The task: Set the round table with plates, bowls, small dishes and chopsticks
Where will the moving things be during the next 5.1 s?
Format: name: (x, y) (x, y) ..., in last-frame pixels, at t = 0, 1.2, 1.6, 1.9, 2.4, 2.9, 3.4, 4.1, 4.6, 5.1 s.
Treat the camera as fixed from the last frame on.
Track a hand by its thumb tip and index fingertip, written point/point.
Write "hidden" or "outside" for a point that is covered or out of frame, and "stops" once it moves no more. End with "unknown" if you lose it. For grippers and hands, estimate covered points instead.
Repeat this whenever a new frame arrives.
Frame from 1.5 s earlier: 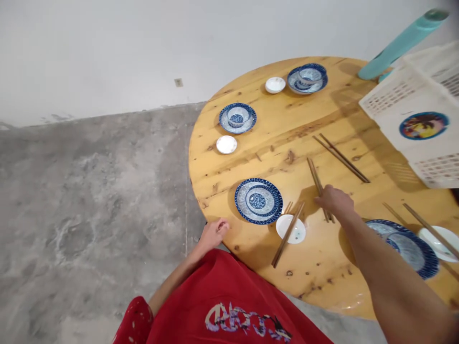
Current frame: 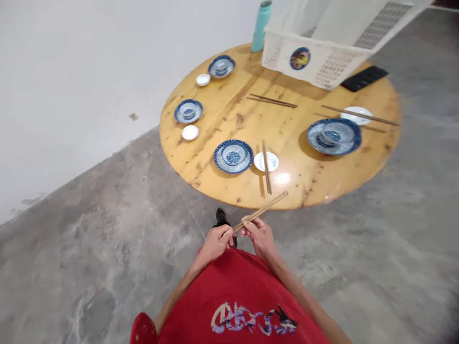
pair of wooden chopsticks: (258, 212) (169, 181) (176, 155) (187, 140) (191, 137) (193, 131) stops
left hand: (234, 230)/(233, 242) (149, 195)/(153, 202) (157, 169)/(161, 175) (169, 153)/(170, 160) (175, 147)/(175, 153) (175, 137)/(175, 141) (174, 133)/(174, 141) (170, 138)/(174, 143) (174, 141)/(176, 145) (173, 141)/(175, 145)
right hand: (243, 219)/(245, 222) (169, 173)/(177, 178) (182, 142)/(190, 149) (195, 127)/(200, 134) (203, 122)/(206, 129) (206, 123)/(207, 124) (208, 121)/(209, 125) (214, 128)/(211, 128) (212, 128)/(215, 125) (213, 129)/(216, 127)

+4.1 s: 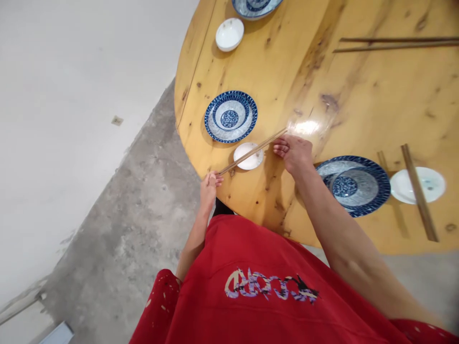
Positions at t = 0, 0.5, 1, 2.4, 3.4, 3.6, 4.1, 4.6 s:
pair of wooden chopsticks: (398, 43) (398, 43) (398, 43) (388, 45) (369, 74) (332, 92) (288, 79) (294, 79)
left hand: (213, 171)/(219, 173) (223, 176)/(225, 179) (221, 177)/(223, 179) (192, 180)/(193, 184) (168, 183)/(172, 186) (149, 165)/(156, 169) (153, 115)/(160, 117) (178, 71)/(185, 78)
right hand: (282, 135)/(281, 138) (283, 138)/(286, 131) (284, 139)/(284, 130) (369, 52)/(369, 48) (336, 74)/(333, 77) (309, 85)/(305, 90) (265, 75)/(267, 75) (273, 69)/(270, 74)

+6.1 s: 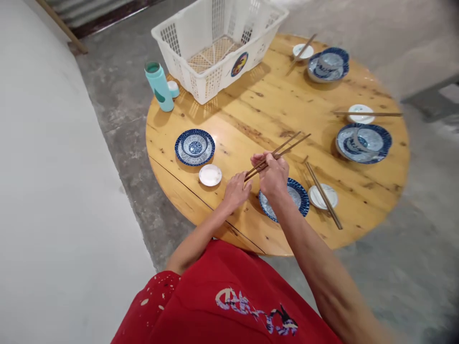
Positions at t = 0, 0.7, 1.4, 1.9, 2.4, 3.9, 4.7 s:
pair of wooden chopsticks: (275, 157) (219, 181) (212, 177) (211, 175) stops
left hand: (251, 181)/(251, 175) (207, 196)/(208, 202) (195, 190)/(195, 195) (196, 186)/(195, 192) (197, 186)/(198, 191) (211, 176)/(209, 175) (207, 177)/(206, 173)
right hand: (269, 153)/(268, 154) (231, 167)/(231, 167) (229, 164)/(231, 157) (231, 157)/(229, 155) (229, 155)/(228, 152) (240, 199)/(240, 198) (238, 204)/(238, 203)

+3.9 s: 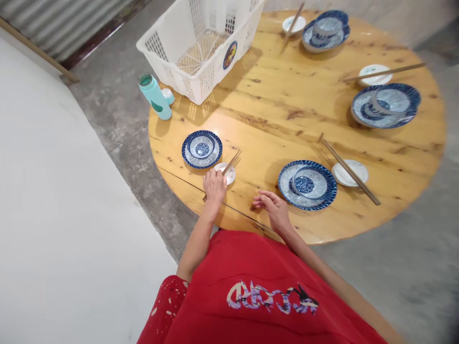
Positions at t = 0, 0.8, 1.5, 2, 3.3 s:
left hand: (223, 177)/(221, 176) (220, 179)/(218, 175) (181, 192)/(184, 189) (221, 206)/(222, 203) (232, 205)/(234, 214)
right hand: (260, 195)/(259, 193) (259, 200)/(258, 199) (265, 213)/(265, 212) (279, 206)/(273, 208) (306, 227)/(302, 230)

